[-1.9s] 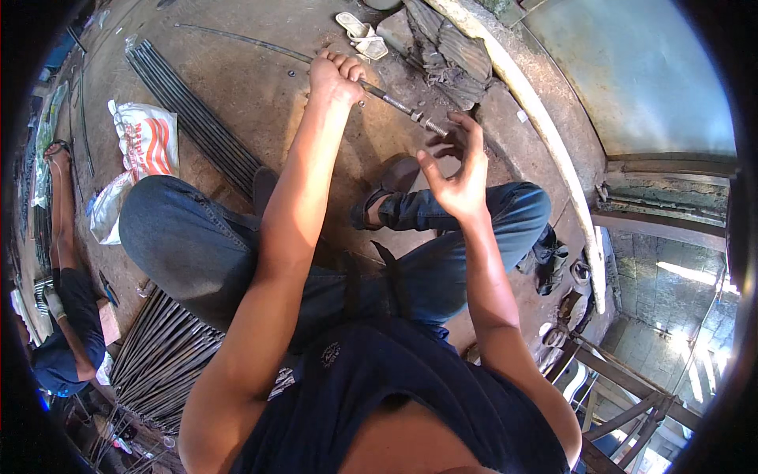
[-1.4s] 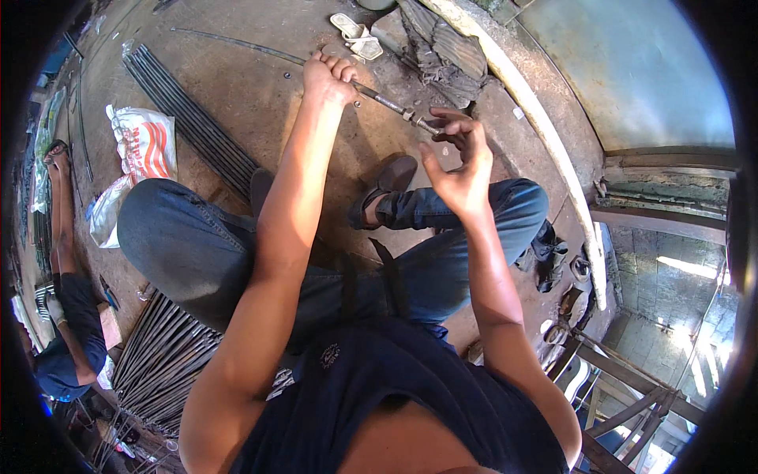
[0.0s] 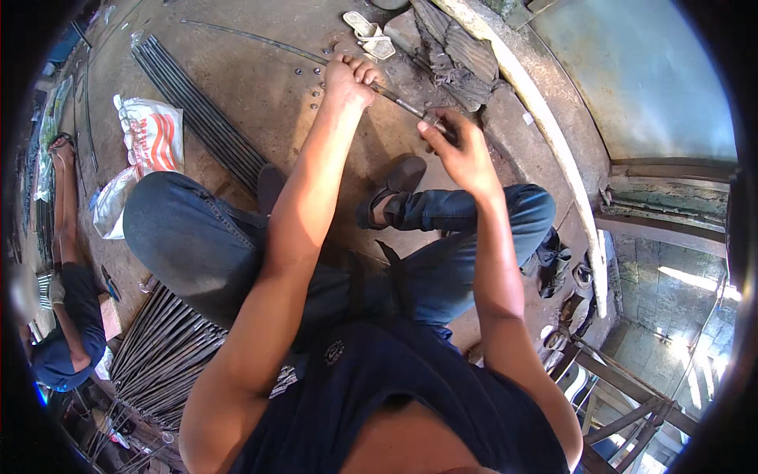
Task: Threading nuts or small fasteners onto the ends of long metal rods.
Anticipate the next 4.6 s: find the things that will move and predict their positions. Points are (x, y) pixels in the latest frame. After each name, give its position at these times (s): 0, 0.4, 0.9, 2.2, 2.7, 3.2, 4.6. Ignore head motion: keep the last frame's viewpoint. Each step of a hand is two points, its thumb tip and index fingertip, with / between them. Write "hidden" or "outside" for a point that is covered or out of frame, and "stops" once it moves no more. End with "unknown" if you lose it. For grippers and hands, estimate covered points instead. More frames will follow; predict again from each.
long threaded metal rod: (317, 59) (319, 47) (327, 47) (165, 98) (160, 120) (139, 206) (209, 394)
left hand: (338, 53)/(345, 66) (351, 44)/(377, 49) (295, 63)/(262, 54) (109, 171)/(96, 169) (67, 302)/(51, 284) (80, 365)/(58, 348) (200, 400)/(198, 395)
right hand: (429, 119)/(438, 114) (380, 77)/(387, 89) (466, 106)/(477, 112) (472, 19)/(481, 12) (382, 8)/outside (352, 72)/(341, 37) (235, 383)/(244, 372)

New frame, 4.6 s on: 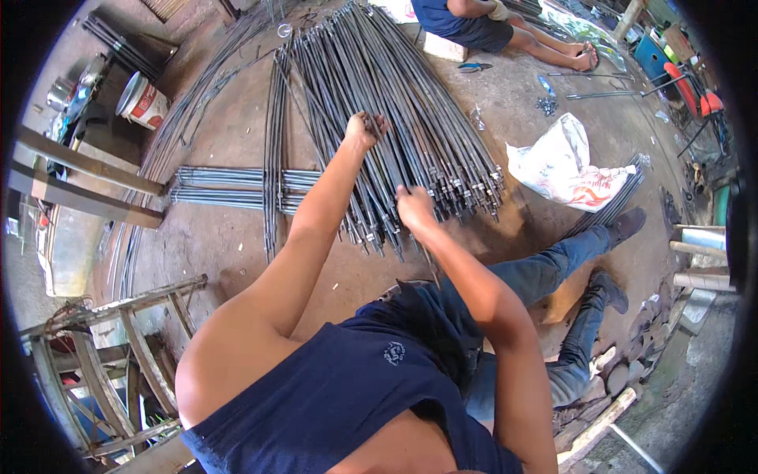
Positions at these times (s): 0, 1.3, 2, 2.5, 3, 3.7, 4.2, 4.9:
long threaded metal rod: hidden hidden hidden hidden (551, 271) (582, 268) (634, 287) (628, 302)
left hand: (360, 113)/(368, 116) (368, 154)/(364, 160) (441, 79)/(429, 72) (634, 197)/(636, 181) (581, 258)/(583, 248) (597, 255)/(599, 243) (590, 278)/(605, 269) (610, 332)/(617, 330)
right hand: (396, 185)/(399, 199) (493, 184)/(489, 186) (582, 195)/(569, 186) (585, 294)/(582, 289) (506, 303)/(505, 307) (537, 305)/(532, 302) (609, 321)/(604, 313) (571, 362)/(568, 353)

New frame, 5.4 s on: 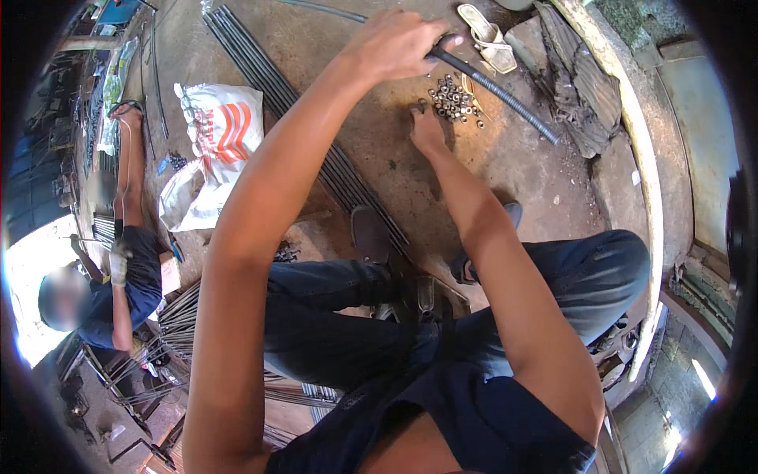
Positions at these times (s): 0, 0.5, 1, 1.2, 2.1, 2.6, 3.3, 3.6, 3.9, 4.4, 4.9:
long threaded metal rod: (385, 28) (341, 38) (291, 65) (297, 85) (377, 39) (387, 31) (388, 32) (387, 34) (391, 38) stops
small steel hex nut: (422, 105) (454, 127) (620, 299) (554, 398) (631, 295) (650, 253) (651, 246) (647, 254) (641, 250) (631, 244) (632, 225)
left hand: (453, 43)/(440, 31) (412, 37)/(398, 32) (379, 29)/(372, 22) (370, 43)/(365, 28) (457, 8)/outside (468, 4)/outside (463, 2)/outside (459, 3)/outside (461, 10)/outside stops
right hand: (413, 122)/(415, 107) (469, 90)/(468, 81) (583, 312)/(625, 277) (542, 386)/(568, 412) (630, 264)/(648, 256) (659, 250)/(638, 251) (622, 250)/(666, 231) (625, 256)/(661, 246) (632, 231)/(638, 244) (601, 258)/(622, 234) (610, 257)/(639, 238)

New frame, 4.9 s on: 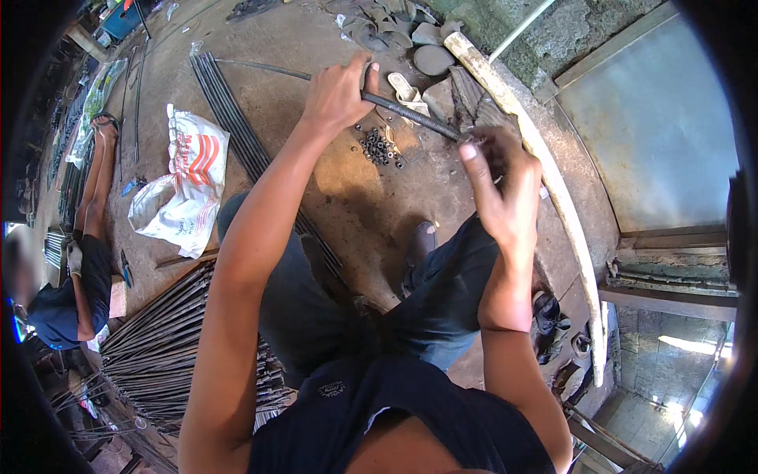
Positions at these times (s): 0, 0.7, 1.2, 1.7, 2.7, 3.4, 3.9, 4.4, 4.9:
long threaded metal rod: (335, 85) (334, 87) (334, 89) (337, 93) (336, 102) (337, 102) (343, 107) stops
small steel hex nut: (467, 140) (458, 144) (456, 144) (455, 150) (454, 161) (453, 167) (453, 171) (455, 169) (460, 169)
left hand: (374, 68)/(364, 60) (373, 70)/(364, 64) (374, 72)/(363, 69) (375, 77)/(366, 76) (372, 89)/(362, 90) (373, 90)/(362, 91) (375, 96)/(369, 96) stops
right hand: (462, 162)/(476, 147) (449, 158)/(464, 137) (443, 153)/(465, 135) (445, 154)/(462, 148) (437, 168)/(450, 176) (438, 166)/(454, 179) (443, 180)/(463, 173) (442, 175)/(463, 173) (445, 178)/(467, 179)

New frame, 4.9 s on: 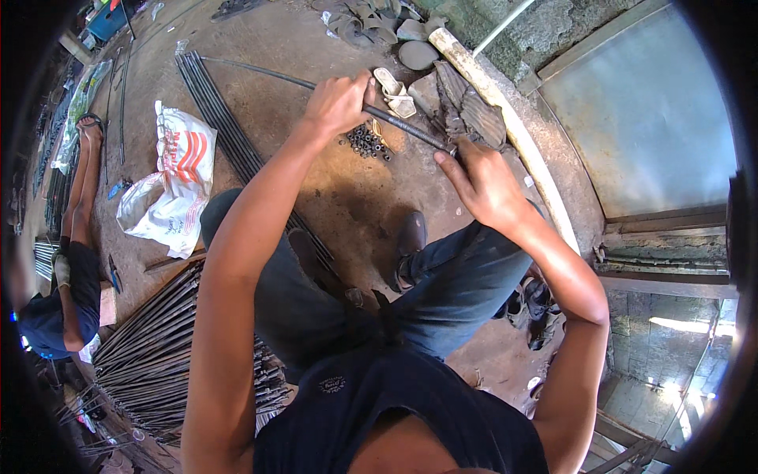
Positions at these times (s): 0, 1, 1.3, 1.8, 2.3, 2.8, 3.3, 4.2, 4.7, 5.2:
right hand: (440, 160)/(460, 161) (440, 168)/(447, 149) (442, 149)/(450, 146) (442, 158)/(447, 166) (445, 165)/(452, 142) (452, 161)/(461, 135) (445, 166)/(462, 132) (447, 160)/(459, 133) (441, 157)/(452, 141) (449, 154)/(458, 139)

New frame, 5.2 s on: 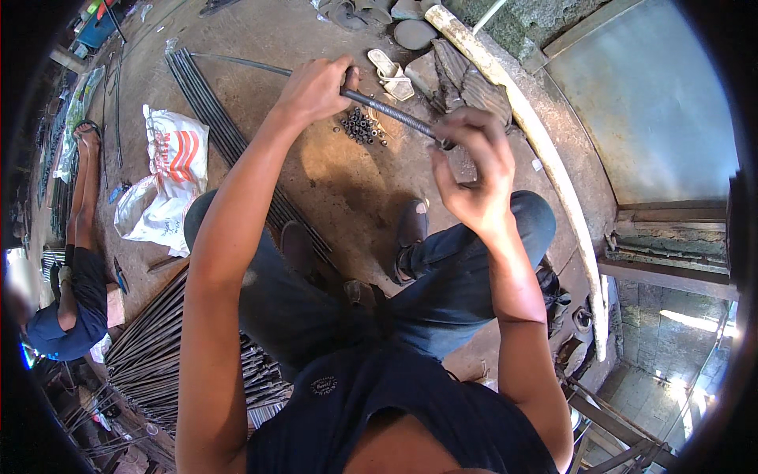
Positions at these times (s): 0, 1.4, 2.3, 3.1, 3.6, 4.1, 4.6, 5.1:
right hand: (434, 144)/(444, 127) (443, 151)/(438, 132) (440, 154)/(437, 133) (440, 151)/(445, 132) (449, 153)/(445, 136) (449, 154)/(449, 139) (451, 146)/(443, 127) (457, 148)/(463, 123)

